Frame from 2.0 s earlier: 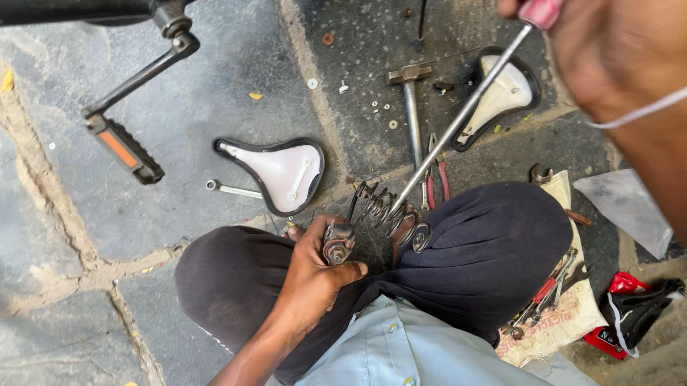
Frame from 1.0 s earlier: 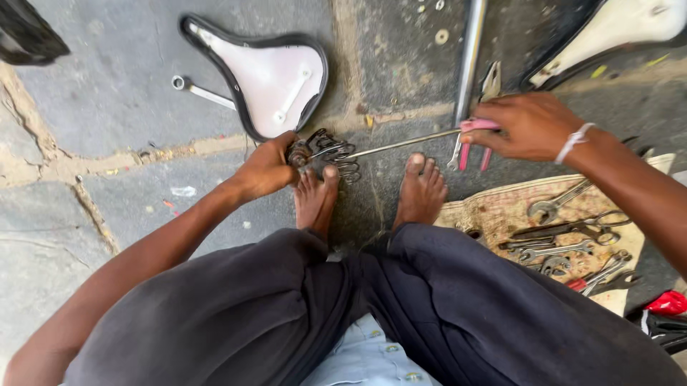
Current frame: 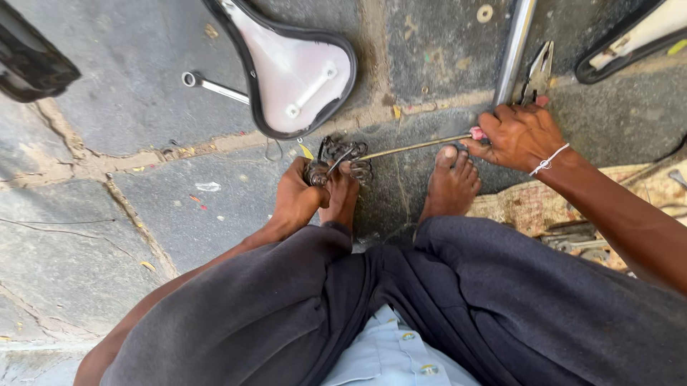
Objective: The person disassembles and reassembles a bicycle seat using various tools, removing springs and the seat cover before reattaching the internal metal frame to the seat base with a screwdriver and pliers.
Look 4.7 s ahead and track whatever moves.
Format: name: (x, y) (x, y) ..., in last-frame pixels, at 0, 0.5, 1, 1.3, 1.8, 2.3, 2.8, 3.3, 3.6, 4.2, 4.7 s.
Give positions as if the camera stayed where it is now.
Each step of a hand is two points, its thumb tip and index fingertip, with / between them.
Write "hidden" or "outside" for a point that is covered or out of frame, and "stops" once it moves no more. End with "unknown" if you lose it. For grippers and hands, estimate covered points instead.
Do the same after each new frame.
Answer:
metal seat frame with coil springs: (335, 164) (350, 123) (336, 128) (339, 145) (349, 150) (344, 144) (321, 157) (336, 176) (353, 182) (363, 156) (348, 166)
long screwdriver with pink handle: (432, 143) (489, 113) (497, 122) (492, 125) (460, 136) (449, 142) (573, 79) (547, 117) (532, 121) (483, 138) (558, 127)
left hand: (322, 197)/(316, 177) (335, 169)/(335, 132) (326, 162)/(321, 127) (319, 172)/(320, 144) (335, 184)/(327, 163) (338, 184)/(331, 153) (303, 181)/(309, 129) (316, 191)/(329, 147) (346, 194)/(351, 150) (354, 156)/(351, 124) (333, 185)/(339, 138)
right hand: (468, 142)/(493, 130) (525, 165)/(531, 158) (560, 158)/(554, 126) (558, 137)/(544, 119) (496, 150)/(513, 140) (477, 158)/(492, 160) (603, 113)/(611, 102) (608, 138)/(644, 128) (581, 143)/(599, 121) (549, 178)/(567, 151) (632, 168)/(647, 146)

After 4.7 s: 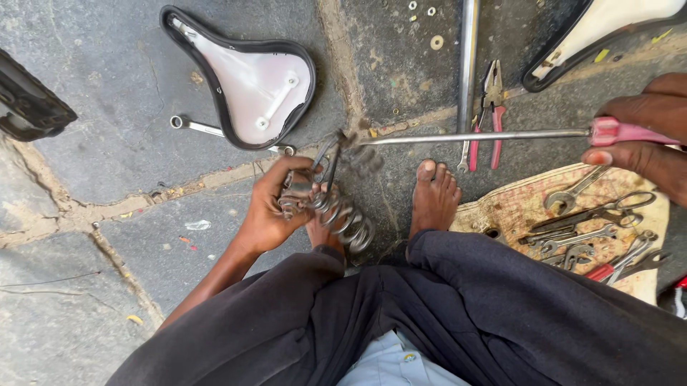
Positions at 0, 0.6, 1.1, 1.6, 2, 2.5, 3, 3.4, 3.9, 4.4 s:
metal seat frame with coil springs: (324, 193) (341, 234) (353, 224) (349, 187) (331, 173) (331, 183) (331, 188) (332, 176) (322, 178) (332, 183)
long screwdriver with pink handle: (515, 135) (541, 157) (502, 157) (458, 148) (430, 148) (426, 169) (424, 173) (426, 164) (413, 149) (441, 160)
left hand: (313, 213)/(312, 168) (336, 244)/(341, 209) (336, 230)/(348, 197) (329, 194)/(343, 166) (311, 181)/(308, 157) (314, 191)/(308, 172) (325, 188)/(311, 172) (317, 180)/(309, 164) (304, 180)/(300, 169) (317, 183)/(306, 170)
right hand: (585, 166)/(596, 144) (604, 155)/(621, 144) (566, 172)/(590, 138) (506, 154)/(534, 130) (476, 153)/(490, 141) (472, 183)/(491, 179) (462, 179)/(475, 177) (462, 173)/(476, 168) (453, 150)/(468, 149) (480, 147)/(494, 145)

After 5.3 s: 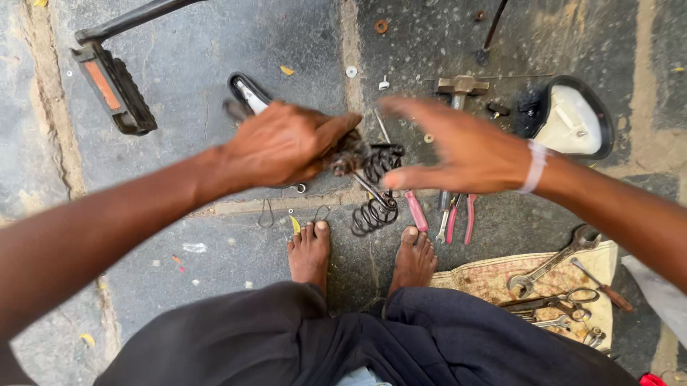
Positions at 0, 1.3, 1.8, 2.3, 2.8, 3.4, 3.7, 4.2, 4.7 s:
metal seat frame with coil springs: (360, 166) (443, 113) (459, 110) (460, 120) (433, 110) (422, 100) (413, 98) (407, 117) (415, 121)
pinkish-white bicycle seat with black rim: (263, 107) (375, 116) (389, 117) (374, 105) (399, 114) (391, 117) (381, 127) (387, 135) (403, 134)
left hand: (318, 135)/(352, 112) (350, 56)/(371, 70) (345, 21)/(374, 32) (345, 26)/(356, 32) (334, 4)/(366, 2) (322, 3)/(379, 21) (326, 26)/(369, 55) (326, 19)/(374, 55) (379, 51)/(411, 71)
right hand: (397, 181)/(395, 109) (435, 140)/(458, 73) (450, 142)/(478, 62) (457, 140)/(476, 58) (427, 114)/(456, 50) (412, 109)/(439, 50) (401, 109)/(423, 68) (451, 94)/(448, 72) (498, 95)/(479, 81)

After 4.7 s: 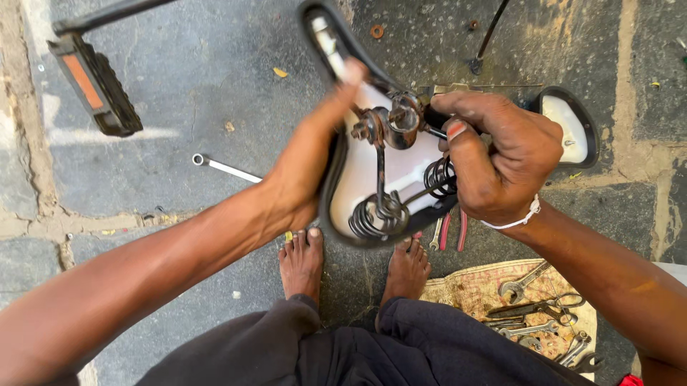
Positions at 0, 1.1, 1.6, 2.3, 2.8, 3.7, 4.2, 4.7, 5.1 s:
metal seat frame with coil springs: (392, 139) (388, 111) (392, 113) (404, 111) (416, 106) (407, 112) (406, 109) (412, 108) (411, 120)
pinkish-white bicycle seat with black rim: (381, 152) (385, 138) (387, 132) (397, 126) (409, 122) (402, 116) stops
left hand: (355, 74)/(385, 94) (362, 157)/(342, 84) (357, 185)/(332, 62) (356, 228)/(354, 58) (341, 190)/(359, 97) (333, 165)/(340, 73) (340, 160)/(344, 72) (351, 163)/(347, 75) (339, 165)/(351, 89)
right hand: (466, 113)/(448, 101) (464, 142)/(443, 100) (467, 171)/(449, 90) (434, 193)/(473, 74) (437, 178)/(490, 72) (410, 188)/(463, 80) (445, 169)/(451, 90) (442, 167)/(451, 88) (435, 178)/(422, 99)

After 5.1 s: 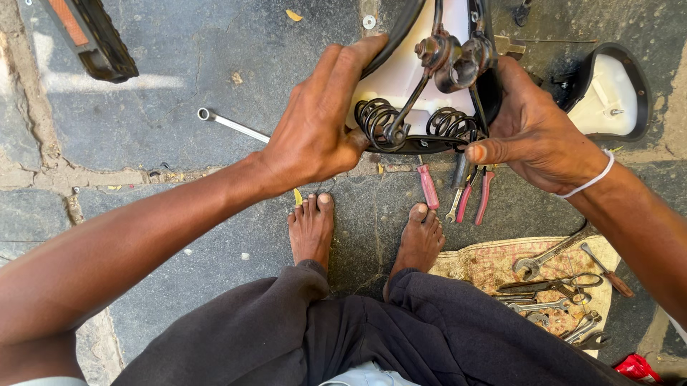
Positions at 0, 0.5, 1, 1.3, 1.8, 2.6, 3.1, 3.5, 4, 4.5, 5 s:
metal seat frame with coil springs: (442, 80) (378, 61) (365, 53) (364, 51) (362, 58) (358, 55) (363, 57) (361, 53) (363, 56) (327, 71) (338, 58)
pinkish-white bicycle seat with black rim: (427, 77) (377, 68) (363, 57) (362, 58) (360, 62) (358, 62) (361, 63) (358, 60) (362, 61) (330, 71) (340, 66)
dull brownish flat washer: hidden hidden (455, 97) (455, 97) (455, 97) (455, 97) (455, 97) (455, 97) (455, 97) (455, 97) (448, 109)
left hand: (352, 128)/(373, 36) (362, 108)/(338, 50) (331, 97)/(336, 58) (333, 106)/(342, 44) (320, 108)/(338, 39) (310, 96)/(355, 46) (340, 98)/(353, 42) (339, 101)/(356, 26) (366, 109)/(369, 43) (351, 108)/(317, 71) (367, 82)/(315, 49)
right hand: (466, 154)/(458, 54) (400, 92)/(403, 50) (380, 86)/(386, 59) (380, 83)/(387, 59) (378, 88)/(388, 63) (368, 92)/(387, 65) (369, 90)/(393, 62) (364, 95)/(391, 68) (362, 96)/(395, 66) (484, 89)/(491, 86) (451, 109)/(451, 102)

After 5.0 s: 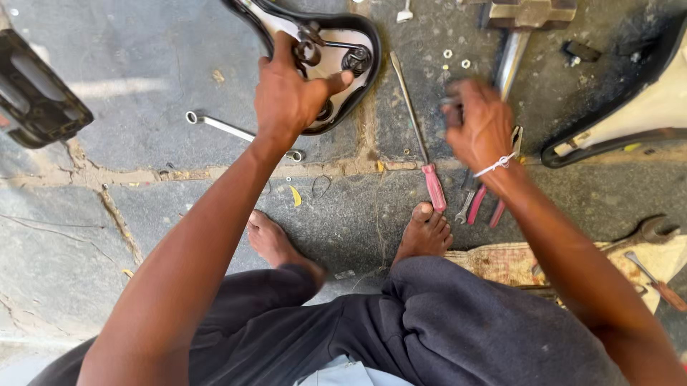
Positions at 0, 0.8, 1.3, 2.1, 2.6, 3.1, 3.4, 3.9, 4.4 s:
metal seat frame with coil springs: (317, 54) (324, 56) (322, 55) (335, 54) (328, 49) (328, 43) (328, 41) (336, 49) (340, 48)
pinkish-white bicycle seat with black rim: (320, 62) (331, 63) (327, 58) (330, 59) (319, 45) (322, 43) (323, 41) (333, 51) (337, 52)
dull brownish flat washer: (448, 101) (400, 60) (332, 109) hidden hidden hidden hidden hidden hidden
bright silver flat washer: outside outside outside outside (267, 0) outside outside stops
left hand: (349, 79)/(294, 44) (358, 82)/(305, 45) (357, 86)/(310, 42) (363, 87)/(313, 49) (360, 83)/(315, 42) (362, 81)/(317, 41) (360, 79)/(316, 39) (367, 85)/(322, 44) (369, 84)/(318, 37)
right hand: (451, 100)/(451, 92) (401, 59)/(403, 57) (353, 146)/(332, 115) outside outside outside outside (295, 2)/outside outside

